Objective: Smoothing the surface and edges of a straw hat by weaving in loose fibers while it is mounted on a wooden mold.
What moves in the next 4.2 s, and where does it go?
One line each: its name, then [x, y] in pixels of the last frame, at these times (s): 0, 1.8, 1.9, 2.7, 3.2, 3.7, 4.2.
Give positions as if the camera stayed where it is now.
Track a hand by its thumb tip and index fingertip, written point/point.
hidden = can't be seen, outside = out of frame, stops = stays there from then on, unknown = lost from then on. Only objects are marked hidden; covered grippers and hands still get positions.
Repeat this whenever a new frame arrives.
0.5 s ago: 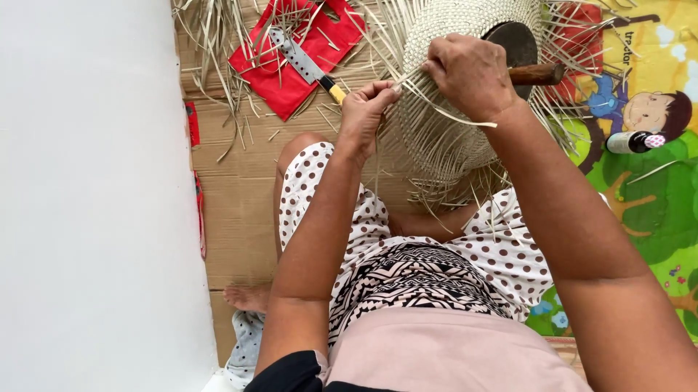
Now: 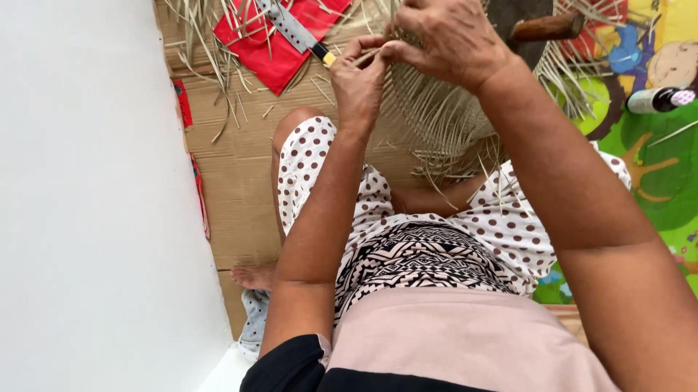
loose straw fibers of the hat: [377, 52] [398, 35] [397, 37] [408, 41] [398, 29] [394, 37] [395, 31]
left hand: [393, 50]/[389, 41] [396, 37]/[396, 33] [395, 37]/[395, 34] [398, 40]/[397, 41] [403, 38]/[397, 31] [379, 39]/[384, 33] [387, 34]/[390, 34]
right hand: [386, 46]/[404, 31] [406, 34]/[405, 29] [408, 40]/[404, 35] [417, 72]/[408, 68] [390, 26]/[398, 28] [400, 60]/[407, 58] [405, 48]/[411, 47]

